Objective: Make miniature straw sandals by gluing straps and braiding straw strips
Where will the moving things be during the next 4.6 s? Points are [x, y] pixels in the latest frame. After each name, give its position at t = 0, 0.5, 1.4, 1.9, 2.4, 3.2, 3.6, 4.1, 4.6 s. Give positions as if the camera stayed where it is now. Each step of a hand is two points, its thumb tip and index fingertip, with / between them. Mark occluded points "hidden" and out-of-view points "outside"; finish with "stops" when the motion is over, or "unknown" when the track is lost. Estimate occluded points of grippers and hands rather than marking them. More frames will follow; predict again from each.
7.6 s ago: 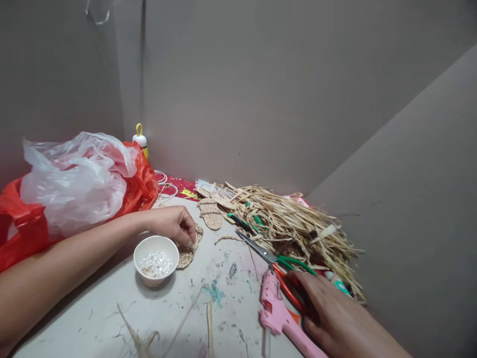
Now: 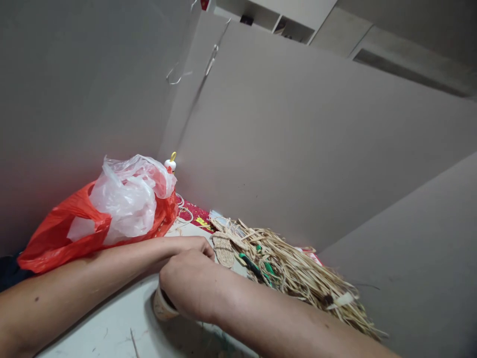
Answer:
left hand: [200, 271]/[207, 273] [203, 272]/[206, 274] [209, 281]/[210, 280] [212, 279]/[212, 279] [214, 278]/[212, 280] [213, 278]/[212, 280] [213, 278]/[211, 279] [218, 282]/[210, 281] [216, 281]/[211, 281]

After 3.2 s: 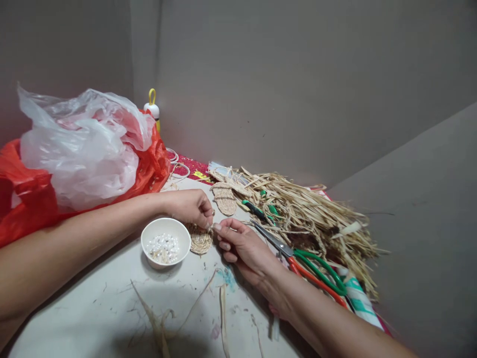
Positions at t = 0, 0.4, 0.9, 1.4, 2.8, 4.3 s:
woven straw sandal: [200, 239] [199, 239] [200, 240] [200, 241] [198, 224] hidden
left hand: [209, 229]/[209, 230] [209, 229]/[207, 230] [214, 232]/[207, 231] [212, 231]/[208, 231] [205, 198]/[198, 203] [208, 75]/[344, 126]
right hand: [214, 226]/[224, 229] [213, 227]/[222, 234] [211, 227]/[220, 230] [215, 229]/[215, 235] [211, 236]/[215, 229] unknown

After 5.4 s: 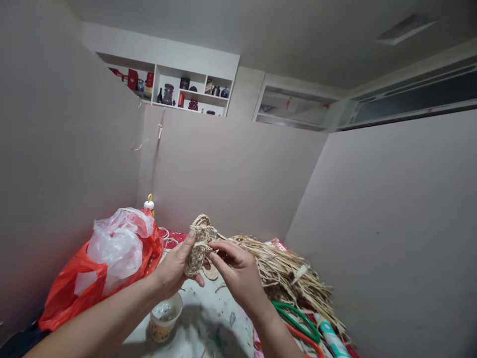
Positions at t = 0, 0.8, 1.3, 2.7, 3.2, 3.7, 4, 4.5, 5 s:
woven straw sandal: [199, 246] [206, 256] [206, 254] [204, 257] [226, 261] [221, 264] [217, 265] stops
left hand: [196, 233]/[212, 245] [203, 242]/[219, 261] [202, 241]/[221, 253] [195, 234]/[220, 252] [210, 260]/[215, 246] [212, 266]/[216, 268] [206, 261]/[205, 271] [206, 260]/[210, 254] [204, 262]/[203, 273]
right hand: [211, 254]/[207, 251] [213, 262]/[208, 261] [209, 272]/[209, 257] [215, 249]/[204, 254] [233, 243]/[229, 249] [224, 245]/[224, 258] [221, 246]/[220, 264] [220, 245]/[215, 253] [220, 245]/[218, 257]

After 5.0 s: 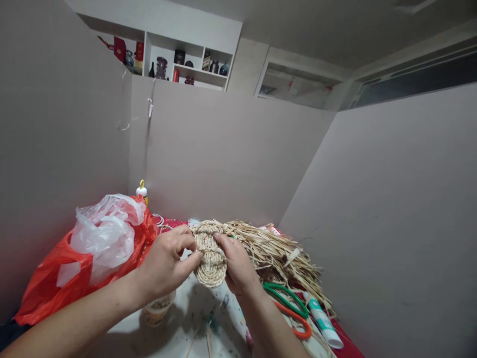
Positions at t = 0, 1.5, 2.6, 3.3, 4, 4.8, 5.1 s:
woven straw sandal: [209, 254] [216, 245] [205, 221] [204, 223] [184, 231] [168, 217] [170, 218]
woven straw sandal: hidden hidden hidden hidden [215, 235] [202, 247] [203, 249]
left hand: [197, 251]/[195, 262] [192, 227]/[191, 220] [201, 239]/[197, 253] [206, 239]/[204, 247] [180, 213]/[198, 219] [165, 198]/[179, 202] [166, 200]/[181, 205]
right hand: [214, 233]/[211, 245] [226, 227]/[218, 234] [209, 238]/[207, 258] [210, 234]/[208, 251] [189, 245]/[186, 267] [207, 252]/[208, 245] [208, 248]/[210, 249]

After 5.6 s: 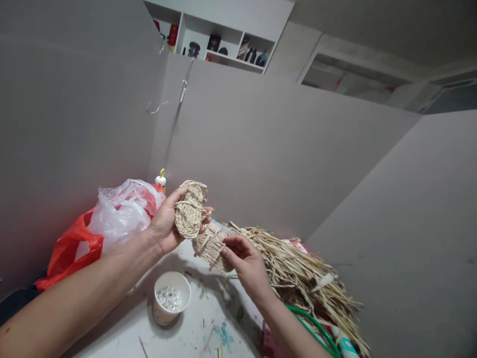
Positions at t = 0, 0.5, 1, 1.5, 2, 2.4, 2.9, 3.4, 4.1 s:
woven straw sandal: [190, 210] [192, 210] [199, 219] [206, 225] [211, 229] [212, 227] [210, 224] [204, 217] [232, 214]
woven straw sandal: [213, 250] [212, 247] [206, 271] stops
left hand: [189, 188]/[204, 195] [190, 188]/[208, 196] [196, 193]/[218, 204] [203, 198]/[226, 217] [216, 212]/[222, 207] [216, 214]/[219, 202] [210, 217]/[209, 195] [200, 210]/[194, 183] [197, 209]/[192, 178]
right hand: [223, 248]/[226, 243] [217, 245]/[217, 242] [257, 226]/[255, 214] [220, 245]/[209, 235] [220, 253]/[222, 252] [212, 254]/[207, 251] [210, 248]/[205, 245] [217, 254]/[214, 266] [243, 231]/[239, 239]

